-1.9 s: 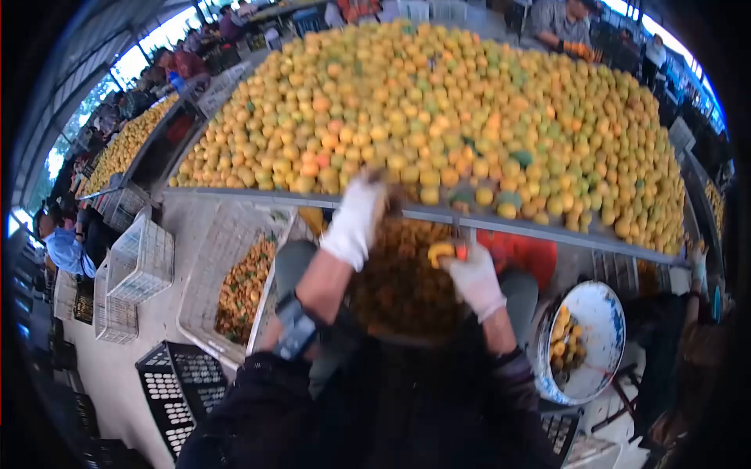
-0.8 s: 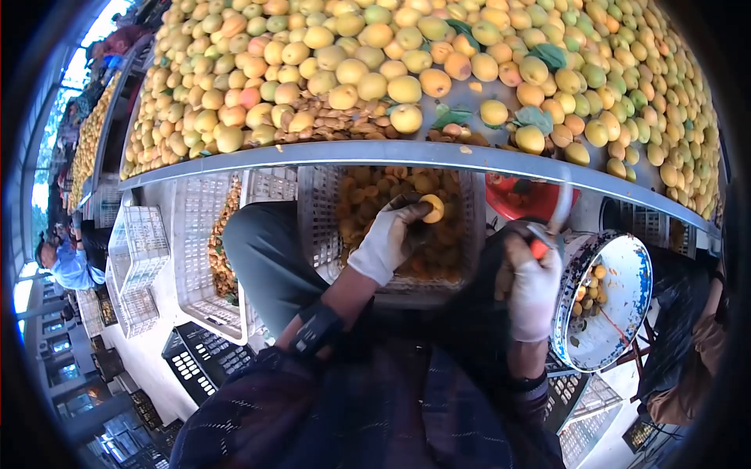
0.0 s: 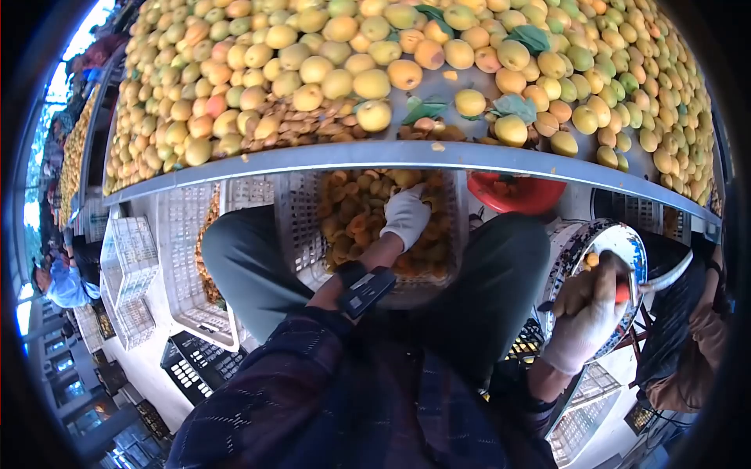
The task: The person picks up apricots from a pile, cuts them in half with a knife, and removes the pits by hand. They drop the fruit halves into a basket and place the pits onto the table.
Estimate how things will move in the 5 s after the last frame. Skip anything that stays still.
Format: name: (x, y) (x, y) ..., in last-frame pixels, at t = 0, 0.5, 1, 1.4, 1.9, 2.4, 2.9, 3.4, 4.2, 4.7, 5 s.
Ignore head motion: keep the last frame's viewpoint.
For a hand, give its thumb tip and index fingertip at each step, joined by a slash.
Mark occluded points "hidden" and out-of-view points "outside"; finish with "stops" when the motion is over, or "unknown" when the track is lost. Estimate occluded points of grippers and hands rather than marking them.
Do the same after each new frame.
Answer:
curved knife with red handle: (625, 288) (619, 265) (617, 344) (590, 313) (558, 250) (472, 323) (473, 311) (483, 309) (487, 334) (545, 360) (593, 369)
orange apricot: (372, 84) (372, 84) (372, 84) (415, 113) (488, 174) (443, 173) (459, 199) (469, 243) (460, 268) (431, 243) (460, 248)
left hand: (427, 205)/(425, 190) (415, 190)/(416, 181) (530, 200)/(550, 176) (403, 81)/(404, 54) (441, 265)/(460, 170) (367, 238)/(439, 214) (396, 264)/(462, 248) (435, 352)/(477, 272) (435, 391)/(471, 323) (410, 328)/(438, 286) (422, 256)/(462, 278)
right hand: (611, 263)/(604, 252) (598, 241)/(593, 234) (591, 314)/(591, 295) (562, 294)/(564, 282) (494, 248)/(492, 214) (451, 332)/(478, 291) (444, 325)/(470, 297) (454, 323)/(461, 295) (458, 358)/(468, 319) (532, 351)/(496, 334) (659, 365)/(630, 303)

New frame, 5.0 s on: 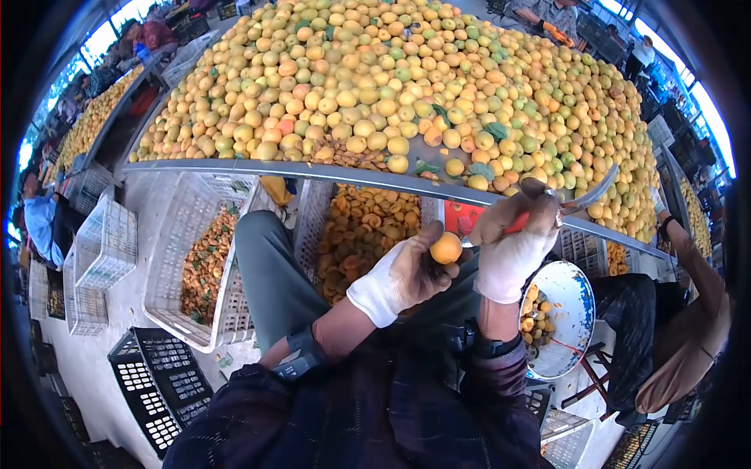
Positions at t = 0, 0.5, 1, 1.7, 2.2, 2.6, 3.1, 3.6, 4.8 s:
curved knife with red handle: (528, 218) (512, 198) (478, 200) (500, 174) (496, 173) (469, 146) (410, 133) (438, 183) (449, 195)
orange apricot: (445, 247) (442, 243) (394, 229) (413, 209) (420, 209) (395, 154) (389, 134) (401, 189) hidden
left hand: (432, 221)/(453, 239) (432, 223)/(450, 230) (386, 203)/(408, 221) (397, 190)/(417, 203) (405, 184)/(421, 197) (401, 163)/(402, 146) (382, 136)/(381, 139) (329, 129)/(326, 111) (416, 198)/(416, 159)
right hand: (553, 197)/(527, 183) (531, 183)/(500, 174) (484, 175)/(459, 177) (481, 146)/(468, 148) (484, 149)/(471, 156) (473, 116)/(465, 127) (390, 132)/(397, 132) (418, 186)/(419, 177) (412, 206)/(433, 158)

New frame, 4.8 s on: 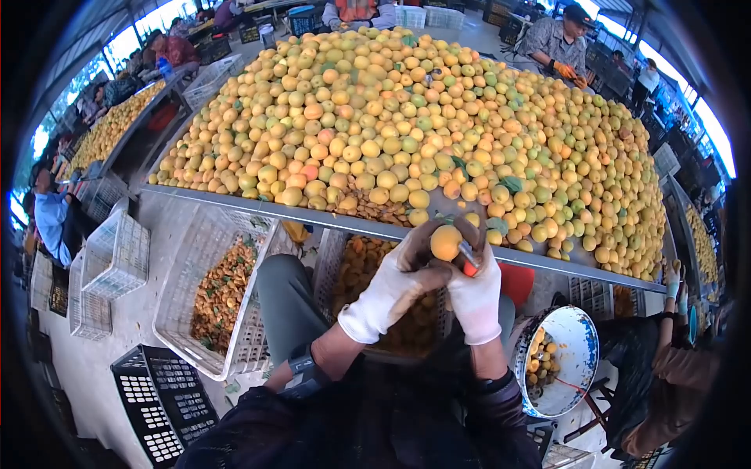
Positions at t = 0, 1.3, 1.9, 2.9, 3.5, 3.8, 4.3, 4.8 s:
curved knife with red handle: (469, 260) (469, 295) (478, 307) (534, 311) (516, 276) (505, 267) (480, 264) (482, 258)
yellow apricot: (446, 243) (457, 274) (469, 288) (463, 299) (451, 305) (446, 305) (420, 281) (428, 276)
left hand: (440, 266)/(441, 226) (441, 270)/(465, 272) (458, 293)/(473, 279) (454, 314)/(470, 291) (438, 278)/(459, 295) (433, 280)/(454, 293) (403, 250)/(422, 261) (420, 261)/(431, 269)
right hand: (435, 270)/(456, 224) (459, 307)/(464, 292) (471, 310)/(457, 302) (529, 308)/(506, 304) (531, 261)/(511, 245) (509, 258)/(488, 247) (458, 244)/(449, 243) (463, 231)/(459, 224)

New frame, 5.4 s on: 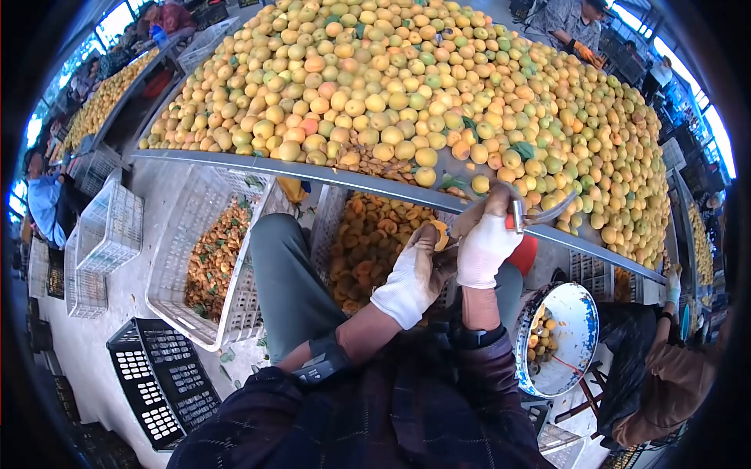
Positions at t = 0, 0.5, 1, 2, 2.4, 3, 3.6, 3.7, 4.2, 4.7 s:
curved knife with red handle: (514, 219) (520, 214) (505, 221) (500, 230) (508, 250) (488, 269) (488, 277) (489, 278) (480, 296) (486, 304)
yellow apricot: (437, 236) (437, 235) (414, 224) hidden hidden hidden hidden hidden hidden hidden
greenish-yellow apricot: (425, 177) (425, 177) (425, 177) (466, 215) (452, 240) (472, 244) (476, 248) (478, 251) (475, 268) (477, 276)
left hand: (429, 222)/(440, 227) (428, 222)/(441, 227) (420, 234)/(423, 213) (464, 238)/(471, 195) (449, 226)/(468, 230) (455, 235)/(480, 225) (457, 247)/(493, 241) (458, 247)/(495, 242) (477, 271)/(487, 259) (483, 291)/(492, 272)
right hand: (500, 188)/(492, 187) (514, 188)/(494, 187) (482, 211)/(477, 210) (473, 226)/(473, 211) (475, 265)/(477, 231) (480, 282)/(471, 268) (477, 289)/(474, 276) (477, 287)/(476, 276) (476, 301)/(477, 288) (477, 308)/(467, 292)

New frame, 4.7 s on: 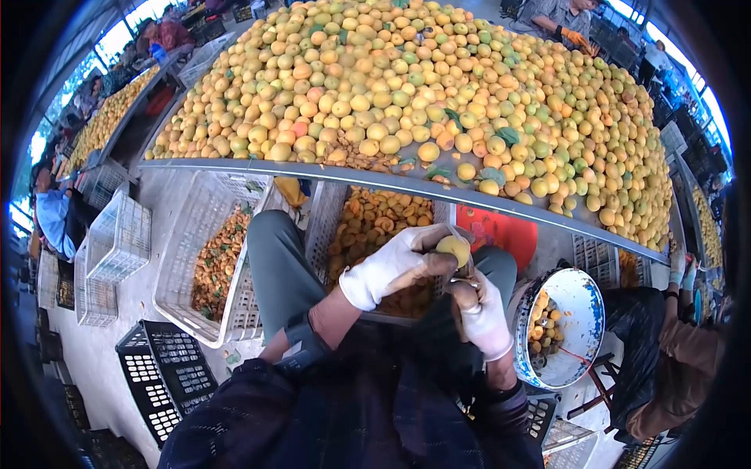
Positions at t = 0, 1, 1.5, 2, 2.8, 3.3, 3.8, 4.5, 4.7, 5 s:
curved knife with red handle: (467, 281) (538, 266) (521, 231) (498, 210) (484, 196) (490, 209) (486, 216) (447, 237) (458, 244) (498, 219)
greenish-yellow apricot: (453, 251) (447, 262) (451, 272) (434, 256) (415, 226) (419, 238) (419, 243) (421, 241) hidden hidden
left hand: (456, 262)/(467, 245) (450, 269)/(464, 260) (442, 245)/(461, 261) (424, 235)/(440, 242) (407, 219)/(415, 221) (412, 227)/(415, 230) (409, 230)/(417, 235) (383, 156)/(377, 131) (426, 160)/(419, 140) (439, 172)/(443, 141)
right hand: (456, 284)/(449, 272) (551, 254)/(522, 258) (539, 215)/(507, 208) (486, 189)/(465, 198) (461, 167)/(455, 165) (477, 184)/(458, 190) (481, 189)/(465, 194) (428, 240)/(434, 227) (437, 242)/(438, 231) (471, 216)/(469, 205)

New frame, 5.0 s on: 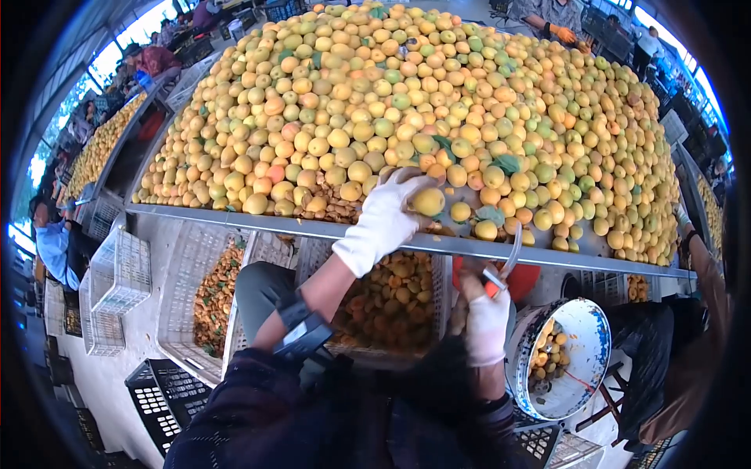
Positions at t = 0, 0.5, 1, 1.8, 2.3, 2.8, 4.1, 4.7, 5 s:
curved knife with red handle: (493, 281) (448, 315) (446, 333) (455, 340) (459, 354) (459, 370) (473, 289) (465, 294) (438, 264)
yellow-orange apricot: (428, 202) (415, 287) (426, 296) (438, 322) (447, 336) (418, 352) (412, 338) (385, 296) (382, 293)
left hand: (426, 225)/(430, 186) (392, 287)/(419, 277) (396, 301)/(424, 290) (424, 338)/(449, 312) (439, 356)/(459, 324) (410, 377)/(430, 345) (407, 327)/(422, 311) (358, 270)/(378, 276) (362, 276)/(385, 284)
right hand: (461, 280)/(460, 265) (416, 320)/(436, 275) (429, 340)/(443, 318) (435, 356)/(438, 338) (436, 361)/(434, 352) (442, 378)/(448, 363) (501, 266)/(457, 276) (450, 274)/(423, 279) (425, 250)/(424, 251)

